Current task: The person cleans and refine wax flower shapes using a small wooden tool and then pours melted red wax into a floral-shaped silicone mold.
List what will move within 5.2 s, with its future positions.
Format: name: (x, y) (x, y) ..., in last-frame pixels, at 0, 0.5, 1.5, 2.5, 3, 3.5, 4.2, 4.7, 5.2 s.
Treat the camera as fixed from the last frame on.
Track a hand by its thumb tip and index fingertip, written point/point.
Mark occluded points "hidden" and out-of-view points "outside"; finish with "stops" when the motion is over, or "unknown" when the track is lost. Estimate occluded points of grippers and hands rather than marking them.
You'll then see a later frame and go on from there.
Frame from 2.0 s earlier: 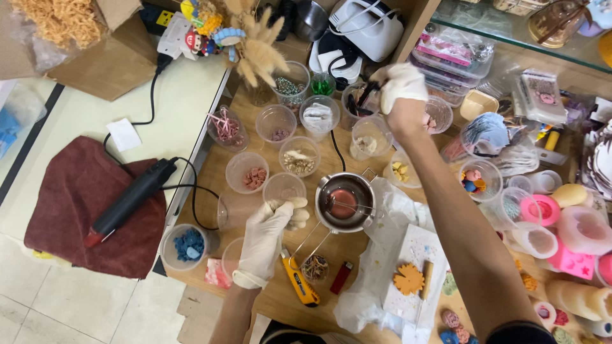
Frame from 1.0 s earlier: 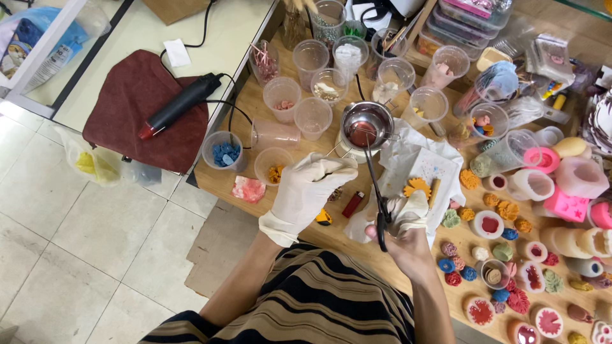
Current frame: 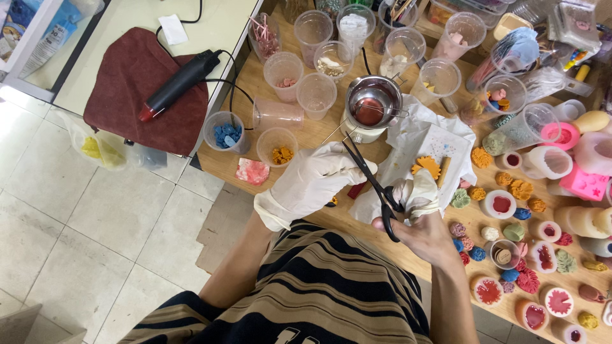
black scissors: (379, 188) (378, 190) (373, 189) (329, 206) (309, 172) stops
left hand: (359, 181)/(370, 171) (355, 180)/(364, 172) (348, 182)/(361, 177) (300, 151)/(306, 143) (301, 161)/(305, 147) (359, 169)/(367, 165) (383, 189)/(397, 189) (380, 185)/(401, 162) (386, 181)/(385, 180)
right hand: (374, 221)/(388, 210) (389, 218)/(395, 196) (376, 218)/(385, 201) (330, 221)/(351, 212) (307, 188)/(314, 169) (374, 176)/(361, 170) (389, 195)/(387, 177) (400, 188)/(396, 179) (382, 196)/(381, 189)

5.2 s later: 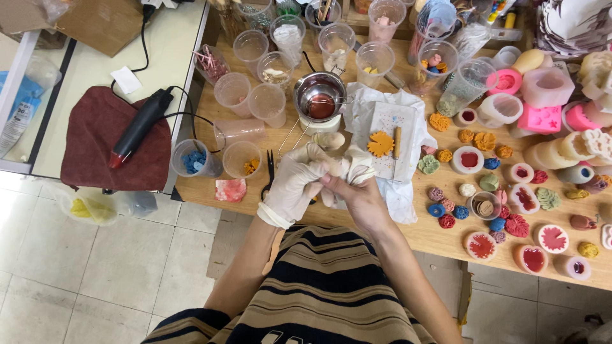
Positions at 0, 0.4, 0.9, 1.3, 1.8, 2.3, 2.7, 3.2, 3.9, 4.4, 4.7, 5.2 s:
orange wax flower: (381, 144) (381, 144) (381, 144) (388, 151) (388, 151) (388, 151) (386, 151) (386, 148) (392, 146) (371, 137) (368, 141) (365, 141)
wooden-handled needle tool: (397, 144) (397, 144) (397, 144) (397, 144) (419, 137) (428, 128) (422, 126) (421, 124) (434, 111) (411, 144) (403, 153) (434, 142)
left hand: (323, 162)/(325, 161) (338, 134)/(352, 132) (374, 160)/(377, 160) (382, 156)/(387, 138) (381, 155)/(388, 138) (381, 151)/(390, 143) (380, 148)/(391, 140) (391, 168)/(394, 122) (393, 162)/(402, 116) (367, 155)/(367, 111) (369, 159)/(363, 117) (367, 162)/(360, 119)
right hand: (324, 177)/(323, 171) (365, 170)/(364, 165) (384, 170)/(379, 173) (409, 161)/(410, 164) (414, 155)/(419, 154) (423, 131)/(417, 132) (416, 131)/(412, 131) (415, 129)/(410, 131) (424, 122)/(421, 119) (396, 147)/(395, 141) (386, 153)/(390, 148) (417, 144)/(415, 138)

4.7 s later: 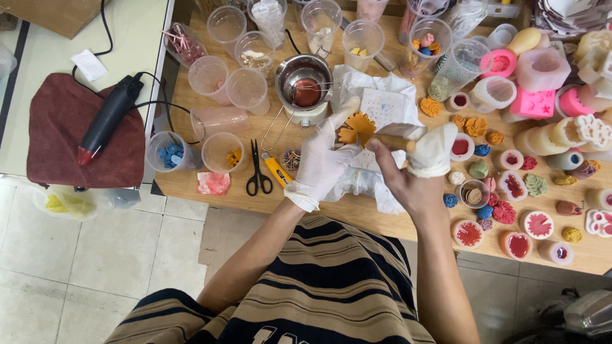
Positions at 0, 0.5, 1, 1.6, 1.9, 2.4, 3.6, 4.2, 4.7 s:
orange wax flower: (357, 129) (354, 128) (354, 129) (354, 125) (352, 124) (347, 125) (360, 134) (368, 140) (372, 145)
wooden-handled needle tool: (394, 142) (426, 129) (423, 129) (409, 147) (389, 159) (390, 155) (397, 164) (402, 163) (405, 177)
left hand: (359, 148)/(351, 103) (357, 151)/(348, 105) (355, 151)/(347, 103) (357, 145)/(348, 97) (353, 145)/(347, 99) (350, 147)/(343, 102) (354, 153)/(354, 112) (360, 158)/(363, 116) (361, 160)/(352, 110)
right hand: (376, 142)/(380, 137) (409, 131)/(407, 124) (406, 131)/(406, 123) (389, 144)/(394, 139) (373, 150)/(374, 141) (371, 146)/(377, 141) (357, 152)/(387, 136) (364, 152)/(392, 144) (370, 156)/(396, 151)

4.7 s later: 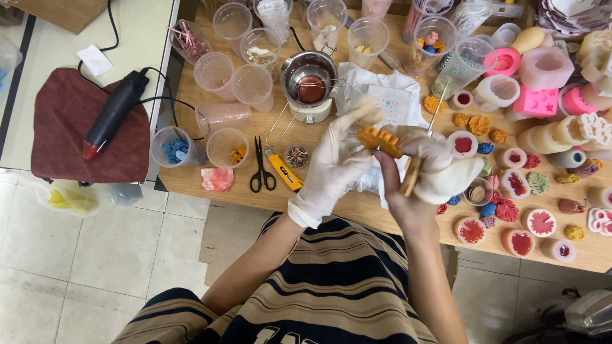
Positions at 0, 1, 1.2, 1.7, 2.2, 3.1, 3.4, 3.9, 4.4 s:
orange wax flower: (380, 141) (346, 153) (351, 156) (355, 157) (359, 150) (358, 155) (357, 157) (367, 146) (390, 150)
wooden-handled needle tool: (414, 172) (424, 166) (410, 161) (413, 163) (415, 161) (410, 163) (408, 166) (414, 160) (417, 153)
left hand: (369, 156)/(360, 107) (333, 124)/(367, 120) (338, 131)/(372, 133) (345, 136)/(373, 133) (344, 127)/(373, 131) (340, 139)/(360, 136) (343, 139)/(363, 136) (354, 141)/(358, 123) (368, 161)/(383, 132)
right hand: (377, 153)/(404, 147) (397, 149)/(404, 142) (375, 160)/(397, 141) (383, 161)/(396, 147) (379, 165)/(396, 144) (372, 165)/(390, 146) (368, 167)/(383, 148) (366, 172)/(402, 137) (379, 169)/(410, 118)

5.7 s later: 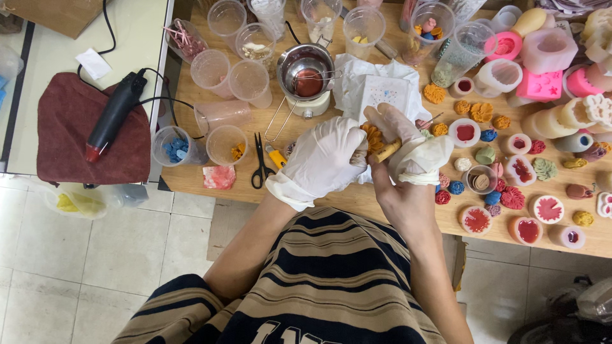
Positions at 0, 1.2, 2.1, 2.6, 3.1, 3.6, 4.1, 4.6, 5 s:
orange wax flower: (372, 140) (364, 154) (366, 153) (387, 153) (433, 193) (452, 179) (448, 163) (442, 163) (442, 163)
wooden-handled needle tool: (390, 149) (407, 145) (399, 146) (422, 147) hidden hidden hidden (428, 195) hidden
left hand: (359, 154)/(357, 144) (352, 147)/(356, 140) (352, 149)/(355, 141) (372, 162)/(374, 147) (424, 190)/(434, 183) (448, 173)/(451, 170) (448, 162)/(451, 156) (389, 157)/(397, 148) (301, 132)/(316, 135)
right hand: (371, 161)/(388, 111) (371, 157)/(392, 119) (369, 158)/(383, 120) (384, 169)/(408, 121) (446, 183)/(429, 159) (491, 190)/(488, 174) (550, 204)/(541, 191) (485, 192)/(496, 148) (420, 223)/(436, 176)

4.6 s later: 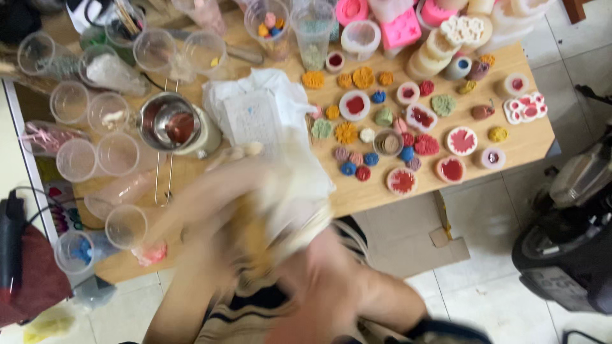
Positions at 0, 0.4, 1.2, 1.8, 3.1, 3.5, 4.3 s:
white floral silicone mold: (466, 31) (466, 31) (466, 31) (466, 31) (466, 31) (466, 31) (473, 58)
left hand: (259, 187)/(269, 171) (183, 190)/(204, 184) (182, 202)/(201, 197) (258, 180)/(267, 177) (240, 183)/(227, 169) (242, 186)/(245, 176) (297, 187)/(300, 180)
right hand: (310, 213)/(313, 158) (262, 271)/(265, 213) (230, 304)/(224, 254) (333, 198)/(318, 181) (257, 221)/(254, 208) (396, 158)/(389, 150) (482, 63)/(483, 69)

